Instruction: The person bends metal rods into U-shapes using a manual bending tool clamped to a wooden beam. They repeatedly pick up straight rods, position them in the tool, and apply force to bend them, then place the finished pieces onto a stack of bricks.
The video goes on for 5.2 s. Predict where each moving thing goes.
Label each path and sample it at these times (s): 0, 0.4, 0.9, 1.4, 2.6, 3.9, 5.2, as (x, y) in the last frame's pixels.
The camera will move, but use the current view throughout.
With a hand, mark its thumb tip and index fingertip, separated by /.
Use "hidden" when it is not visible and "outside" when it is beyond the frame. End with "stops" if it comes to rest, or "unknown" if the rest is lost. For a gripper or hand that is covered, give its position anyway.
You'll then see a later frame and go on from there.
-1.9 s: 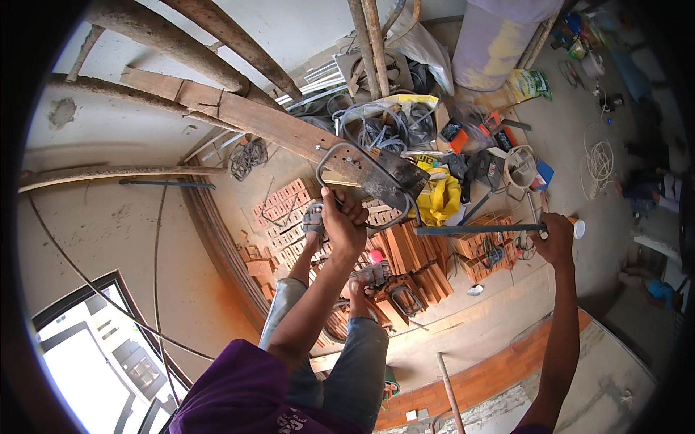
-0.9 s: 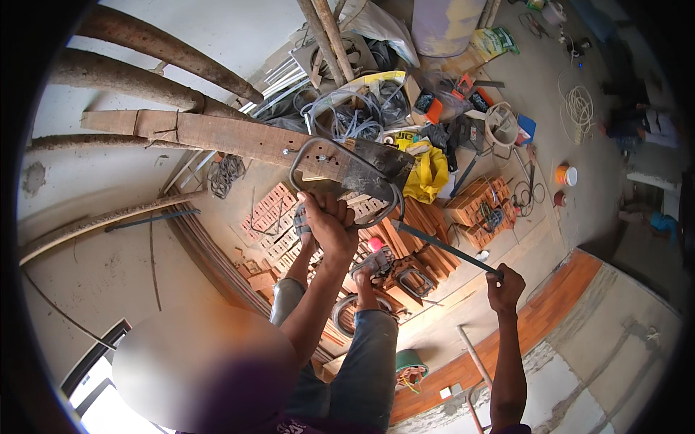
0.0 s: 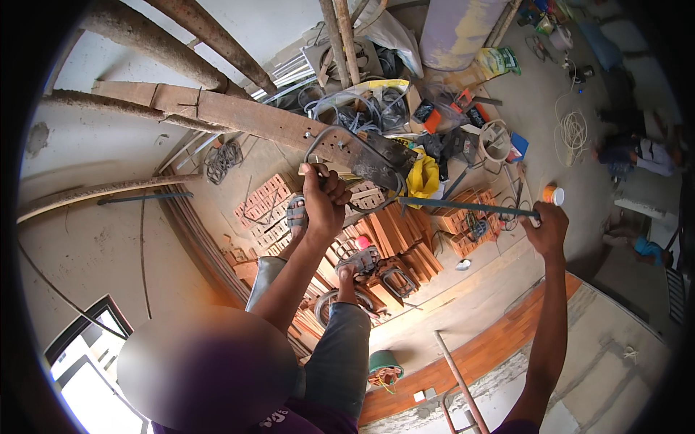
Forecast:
dark metal bending lever: (469, 206) (468, 174) (461, 190) (465, 169) (457, 178) (434, 231) (436, 236)
left hand: (302, 165)/(324, 175) (301, 168)/(322, 179) (301, 172)/(322, 186) (301, 173)/(320, 187) (306, 180)/(323, 191) (300, 171)/(315, 191) (302, 171)/(317, 189)
right hand: (520, 220)/(535, 215) (522, 167)/(538, 157) (510, 188)/(521, 181) (519, 155)/(532, 144) (505, 173)/(512, 162) (462, 255)/(470, 263) (477, 261)/(486, 259)

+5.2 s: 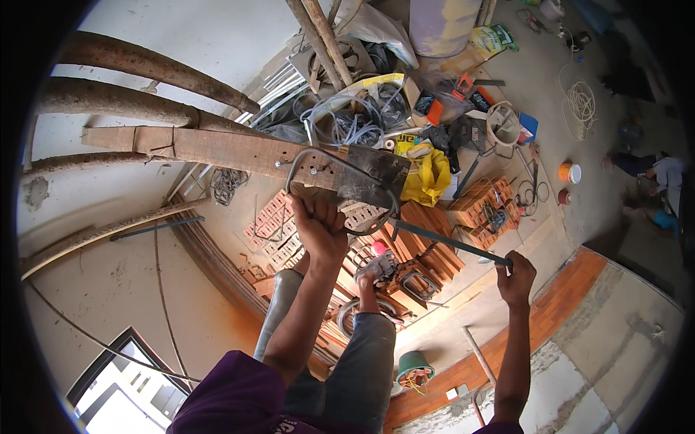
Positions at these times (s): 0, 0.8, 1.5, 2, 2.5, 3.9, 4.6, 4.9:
bent metal rod loop: (341, 192) (342, 196) (340, 197) (343, 205) (494, 222) (420, 285) stops
dark metal bending lever: (450, 241) (427, 266) (418, 267) (467, 300) (418, 304) (362, 260) stops
left hand: (291, 195)/(309, 212) (289, 198)/(307, 220) (285, 201)/(303, 217) (278, 209)/(301, 234) (311, 161)/(335, 226) (403, 285)/(399, 276) (405, 273)/(399, 268) (407, 275)/(405, 267)
right hand: (496, 263)/(506, 260) (451, 296)/(455, 307) (450, 303)/(456, 306) (437, 328)/(414, 335) (391, 328)/(382, 340) (330, 282)/(323, 283) stops

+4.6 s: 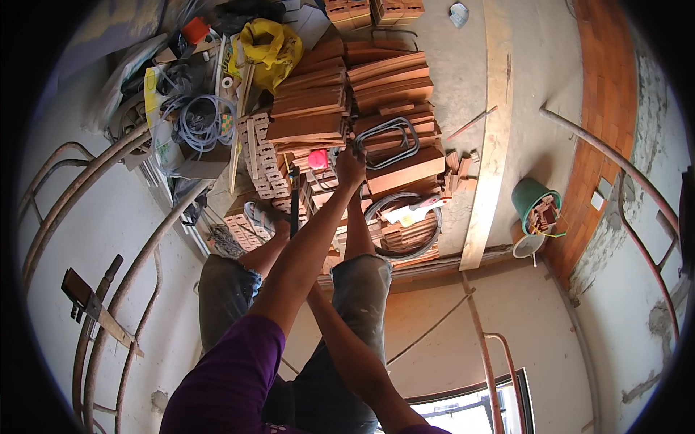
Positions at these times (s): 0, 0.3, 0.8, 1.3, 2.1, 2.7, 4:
dark metal bending lever: (294, 206) (294, 209) (297, 211) (297, 208) (302, 209) (307, 223) hidden
left hand: (366, 150)/(356, 151) (367, 151)/(357, 144) (364, 151)/(357, 145) (369, 151)/(356, 138) (370, 162)/(350, 141) (321, 154)/(313, 141) (105, 240)/(101, 232)
right hand: (284, 268)/(285, 271) (286, 269)/(286, 273) (289, 269)/(289, 272) (288, 267)/(287, 271) (292, 265)/(292, 268) (297, 237)/(297, 243) (432, 298)/(430, 304)

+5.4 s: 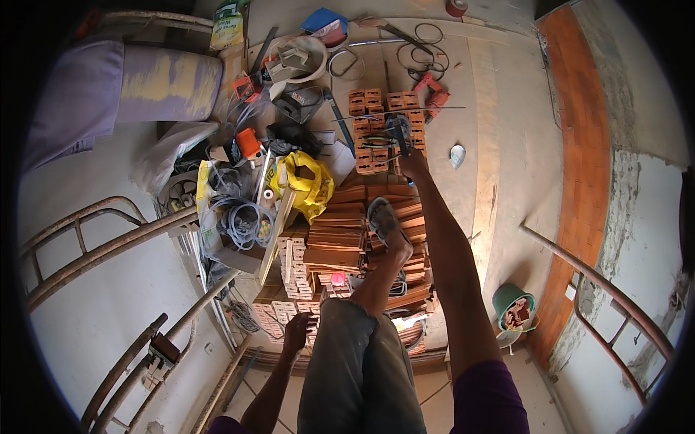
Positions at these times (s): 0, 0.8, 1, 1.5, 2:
dark metal bending lever: (402, 144) (412, 118) (423, 116) (432, 135) (453, 208)
thin straight metal rod: (400, 111) (399, 116) (397, 121) (423, 130) (444, 138)
left hand: (306, 313)/(313, 314) (313, 326)/(323, 328) (327, 245)/(329, 247) (384, 148)/(379, 144) (382, 189)/(378, 192)
right hand: (403, 158)/(404, 162) (433, 126)/(433, 123) (443, 120)/(440, 118) (453, 146)/(445, 133) (446, 240)/(446, 243)

